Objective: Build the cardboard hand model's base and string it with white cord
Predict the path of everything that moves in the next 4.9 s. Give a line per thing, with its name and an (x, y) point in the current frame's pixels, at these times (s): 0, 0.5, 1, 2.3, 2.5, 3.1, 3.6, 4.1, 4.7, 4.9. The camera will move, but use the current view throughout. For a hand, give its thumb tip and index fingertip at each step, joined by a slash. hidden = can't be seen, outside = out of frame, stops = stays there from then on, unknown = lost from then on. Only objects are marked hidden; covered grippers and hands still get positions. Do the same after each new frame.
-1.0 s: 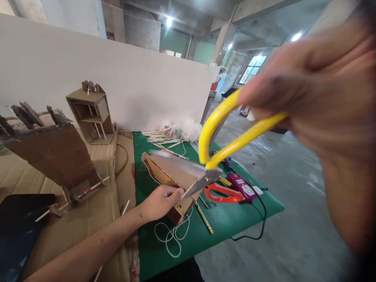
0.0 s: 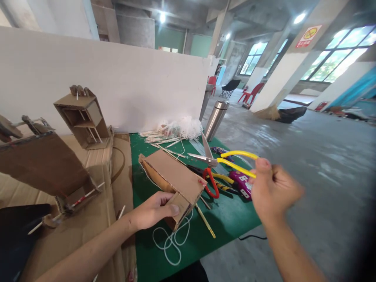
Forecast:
scissors with yellow and red handles: (216, 163) (204, 173) (202, 179) (200, 172) stops
cardboard hand model base: (173, 179) (173, 178) (172, 179) (173, 183) (173, 183) (173, 183) (173, 183) (156, 173) stops
short wooden stick: (205, 202) (205, 202) (205, 202) (205, 202) (205, 202) (199, 197) (194, 193) (167, 165) (154, 180) (154, 187)
long wooden stick: (120, 215) (120, 215) (120, 215) (112, 240) (110, 254) (101, 245) (83, 252) (59, 245) stops
left hand: (182, 210)/(179, 215) (183, 211)/(180, 215) (183, 213)/(178, 217) (113, 230)/(114, 234) (122, 222)/(122, 229) (114, 213)/(114, 218) (108, 218)/(108, 222) (146, 200)/(147, 203) (146, 203)/(148, 204) (146, 202)/(145, 206)
right hand: (257, 165)/(251, 179) (220, 189)/(221, 199) (215, 187)/(212, 196) (222, 187)/(212, 172) (198, 207)/(194, 179) (189, 183)/(183, 168) (206, 199)/(205, 201) (168, 173)/(163, 177) (152, 190)/(147, 196) (153, 197)/(146, 201)

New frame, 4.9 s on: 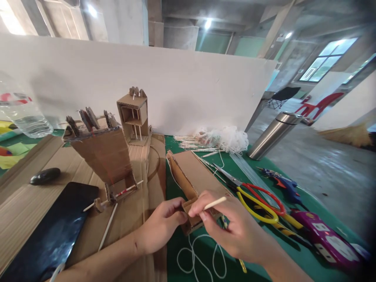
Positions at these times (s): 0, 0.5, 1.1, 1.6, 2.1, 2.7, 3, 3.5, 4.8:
cardboard hand model base: (193, 180) (193, 180) (192, 179) (191, 178) (191, 179) (197, 182) (213, 184) (200, 189) (191, 181)
short wooden stick: (210, 205) (204, 203) (200, 203) (197, 210) (196, 216) (204, 220) (227, 218) (224, 221) (200, 188)
left hand: (189, 216)/(186, 219) (189, 218)/(190, 218) (190, 220)/(187, 223) (185, 219)/(186, 224) (180, 222)/(183, 220) (185, 228)/(186, 216) (195, 231)/(196, 226) (201, 229)/(201, 228) (180, 189)/(178, 195)
right hand: (203, 215)/(195, 217) (199, 212)/(193, 216) (200, 207)/(196, 200) (199, 208)/(195, 203) (198, 210)/(203, 220) (211, 207)/(213, 215) (250, 204)/(247, 207) (241, 197)/(237, 201) (224, 187)/(221, 184)

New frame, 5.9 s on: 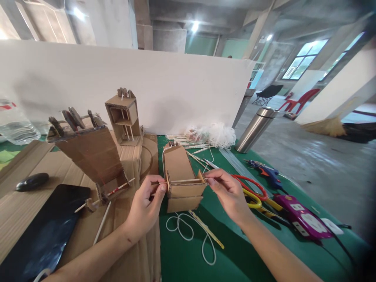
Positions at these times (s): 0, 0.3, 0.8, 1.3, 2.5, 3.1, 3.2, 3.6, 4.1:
cardboard hand model base: (181, 177) (181, 178) (181, 177) (181, 178) (184, 172) (205, 172) (217, 160) (219, 161) (226, 172)
short wooden stick: (185, 181) (185, 182) (185, 181) (185, 181) (193, 194) (204, 220) (203, 208) (208, 199) (239, 223)
white cord: (188, 231) (188, 231) (188, 231) (188, 231) (188, 231) (188, 231) (188, 231) (188, 231) (182, 191)
yellow pencil: (209, 231) (209, 231) (209, 231) (209, 231) (209, 231) (209, 231) (209, 231) (209, 231) (175, 208)
left hand: (163, 185)/(164, 185) (163, 184)/(164, 185) (162, 185)/(164, 186) (163, 185)/(163, 185) (182, 211)/(179, 188) (176, 213)/(185, 189) (176, 205)/(179, 182) (183, 224)/(188, 207) (174, 205)/(170, 199)
right hand: (208, 180)/(205, 179) (209, 180)/(206, 180) (208, 179)/(205, 180) (208, 179)/(206, 179) (206, 173)/(195, 173) (212, 177)/(206, 162) (220, 173)/(219, 155) (223, 170)/(225, 152) (236, 179)/(223, 158)

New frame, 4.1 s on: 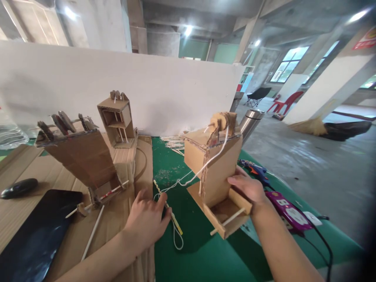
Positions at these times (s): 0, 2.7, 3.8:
cardboard hand model base: (217, 172) (256, 188) (219, 175)
short wooden stick: (229, 221) (264, 254) (215, 223)
white cord: (173, 192) hidden (170, 175)
yellow pencil: (169, 209) (207, 174) (207, 174)
right hand: (226, 179)/(214, 159) (275, 197)/(263, 181) (230, 189)/(223, 170)

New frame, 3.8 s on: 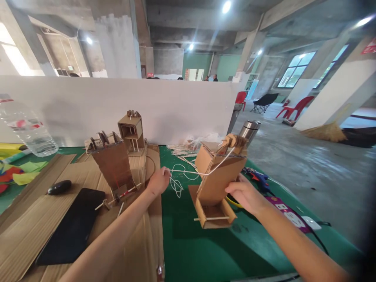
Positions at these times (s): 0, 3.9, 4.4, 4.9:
short wooden stick: (215, 219) (207, 217) stops
right hand: (226, 190)/(220, 175) (250, 216)/(247, 191) (252, 218)/(248, 195) (234, 261)/(207, 246)

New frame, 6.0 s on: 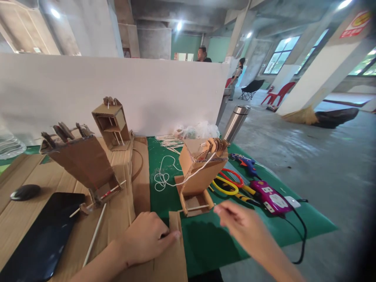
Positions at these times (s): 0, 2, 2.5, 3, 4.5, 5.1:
yellow pencil: hidden (258, 238) (244, 226) (237, 222) (244, 229) (245, 243)
notched flat cardboard sheet: (164, 255) (183, 256) (184, 250) (185, 253) (185, 255) (186, 258)
left hand: (177, 230)/(163, 246) (198, 257)/(184, 235) (186, 238)/(183, 244) (186, 239)/(184, 240) (187, 242)/(185, 228) (187, 241)/(186, 227)
right hand: (213, 208)/(216, 219) (229, 233)/(238, 247) (203, 206)/(197, 223) (193, 211)/(209, 229) (199, 214)/(203, 231) (200, 216)/(211, 237)

